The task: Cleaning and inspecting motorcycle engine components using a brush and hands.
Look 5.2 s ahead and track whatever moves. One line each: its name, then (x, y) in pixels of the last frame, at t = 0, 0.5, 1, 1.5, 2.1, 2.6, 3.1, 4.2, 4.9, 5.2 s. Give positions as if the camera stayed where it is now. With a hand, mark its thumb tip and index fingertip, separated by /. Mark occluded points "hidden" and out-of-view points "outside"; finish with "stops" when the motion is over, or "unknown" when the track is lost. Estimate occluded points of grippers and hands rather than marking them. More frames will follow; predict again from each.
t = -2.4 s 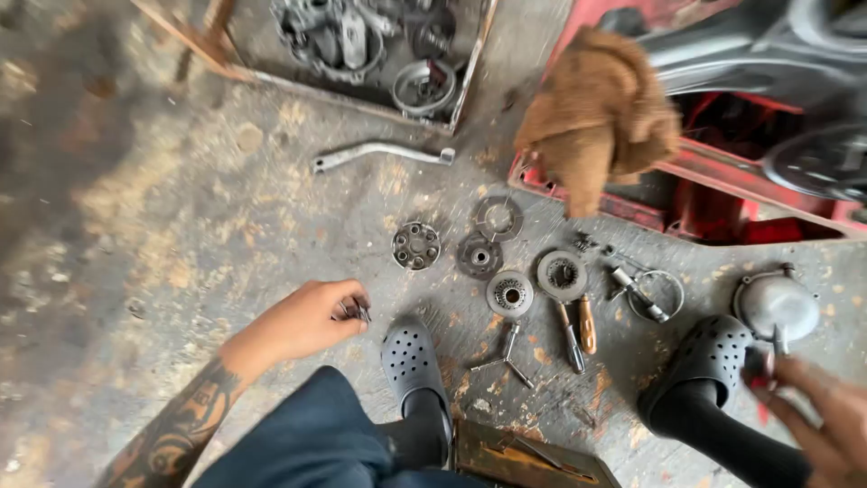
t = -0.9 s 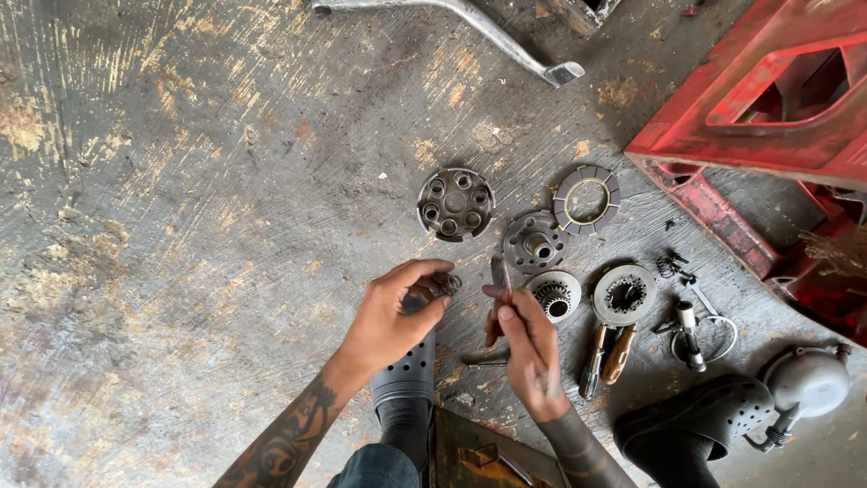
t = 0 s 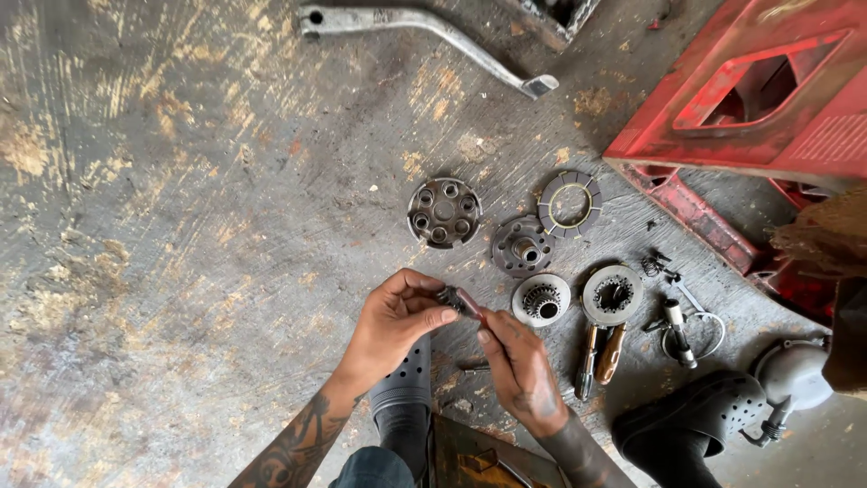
small red-handled brush: (471, 306) (528, 352) outside outside outside outside outside outside outside outside
dark metal clutch coil springs: (450, 298) (363, 283) outside outside (780, 471) (756, 469) (758, 469) (762, 464) (752, 450) (752, 448)
left hand: (446, 317)/(442, 292) (371, 301)/(364, 271) outside outside outside/(783, 449) outside/(756, 451) outside/(762, 455) (753, 487)/(769, 426) (746, 477)/(755, 414) (743, 478)/(745, 418)
right hand: (480, 335)/(470, 325) (542, 385)/(528, 360) outside outside outside outside outside outside outside outside

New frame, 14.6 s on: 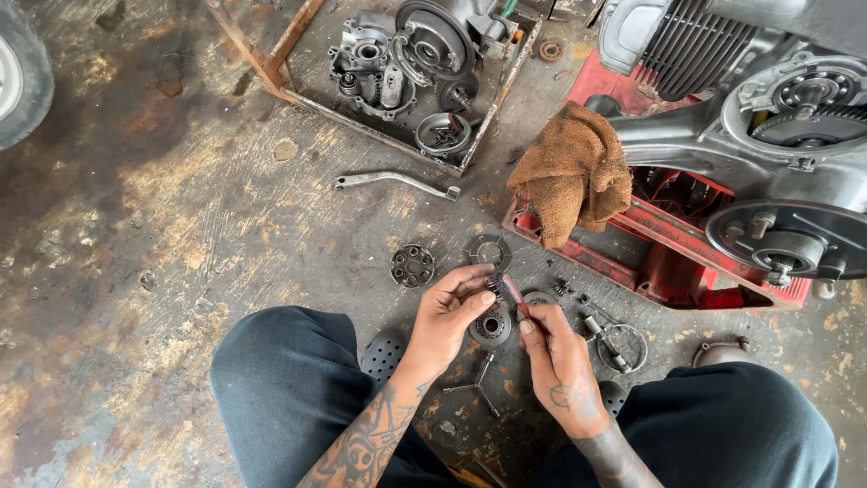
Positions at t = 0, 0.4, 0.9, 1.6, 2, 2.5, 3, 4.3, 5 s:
small red-handled brush: (516, 296) (512, 294) (524, 288) (530, 277) (519, 280) (519, 280) (536, 276) (523, 307) (513, 316)
dark metal clutch coil springs: (493, 287) (488, 285) (484, 279) (489, 284) (488, 284) (486, 283) (491, 288) (488, 306) (480, 310)
left hand: (489, 300)/(491, 269) (491, 302)/(489, 264) (495, 300)/(485, 260) (498, 301)/(488, 264) (498, 302)/(486, 258) (494, 302)/(481, 267) (498, 306)/(487, 270) (474, 298)/(487, 292) (471, 293)/(483, 306)
right hand: (525, 329)/(522, 316) (520, 326)/(516, 316) (534, 320)/(530, 304) (548, 300)/(543, 284) (536, 299)/(533, 279) (540, 299)/(536, 281) (556, 296)/(552, 276) (540, 321)/(534, 299) (532, 331)/(527, 312)

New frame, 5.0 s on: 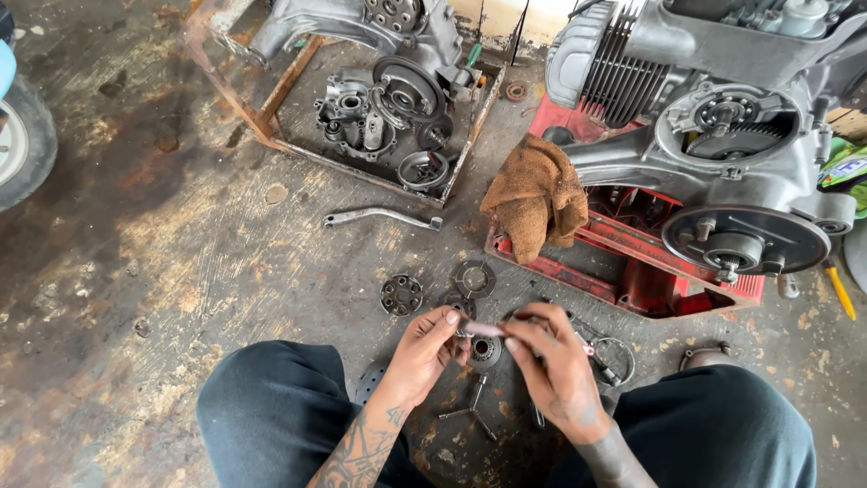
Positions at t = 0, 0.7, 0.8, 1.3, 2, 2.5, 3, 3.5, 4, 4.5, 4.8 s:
small red-handled brush: (490, 331) (492, 323) (493, 316) (495, 318) (497, 325) (508, 322) (512, 319) (513, 314) (506, 328) (536, 313) (542, 340)
dark metal clutch coil springs: (462, 329) (464, 315) (467, 314) (467, 316) (468, 321) (478, 318) (482, 322) (480, 322) (472, 322) (308, 297) (232, 268)
left hand: (452, 314)/(464, 325) (459, 319)/(473, 300) (458, 317)/(471, 302) (462, 321)/(465, 305) (473, 332)/(475, 309) (469, 329)/(473, 307) (475, 334)/(472, 313) (481, 340)/(475, 309) (484, 344)/(474, 300) (330, 310)/(321, 281) (237, 277)/(228, 253)
right hand: (509, 344)/(502, 327) (510, 344)/(502, 328) (511, 338)/(507, 323) (513, 341)/(507, 324) (517, 348)/(509, 329) (527, 345)/(518, 326) (528, 341)/(521, 323) (532, 337)/(526, 322) (529, 349)/(521, 331) (553, 336)/(549, 318) (556, 355)/(552, 339)

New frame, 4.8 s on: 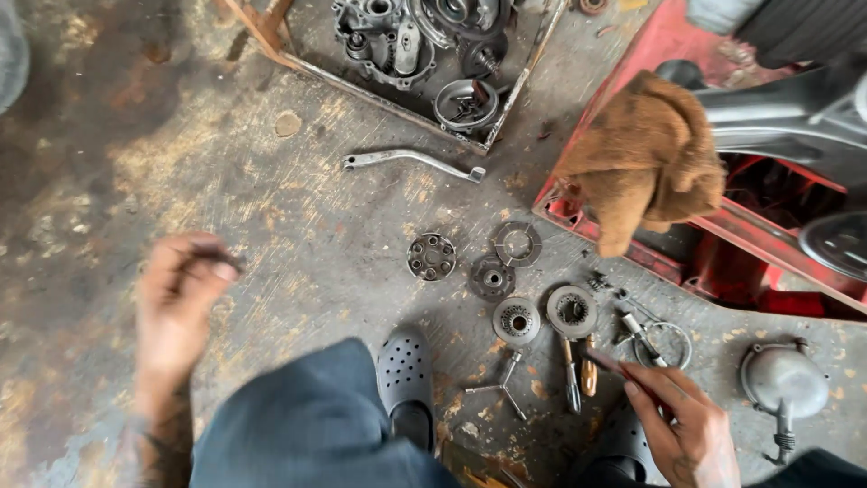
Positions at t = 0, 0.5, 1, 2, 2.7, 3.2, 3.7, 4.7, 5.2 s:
small red-handled brush: (614, 367) (484, 306) (464, 313) (439, 272) (442, 268) (598, 316) (626, 325) (613, 312) (540, 348)
dark metal clutch coil springs: (224, 260) (419, 306) (436, 309) (413, 291) (418, 296) (433, 299) (491, 310) (534, 324) (516, 315)
left hand: (230, 274)/(216, 240) (424, 312)/(434, 295) (431, 310)/(431, 295) (420, 296)/(416, 284) (425, 299)/(421, 290) (442, 300)/(443, 297) (497, 321)/(496, 309) (547, 334)/(543, 322) (521, 330)/(529, 313)
right hand: (632, 392)/(627, 369) (479, 324)/(479, 320) (450, 314)/(452, 309) (432, 281)/(440, 276) (430, 279)/(445, 273) (572, 322)/(586, 322) (601, 328)/(608, 329) (606, 310)/(598, 321) (529, 325)/(529, 328)

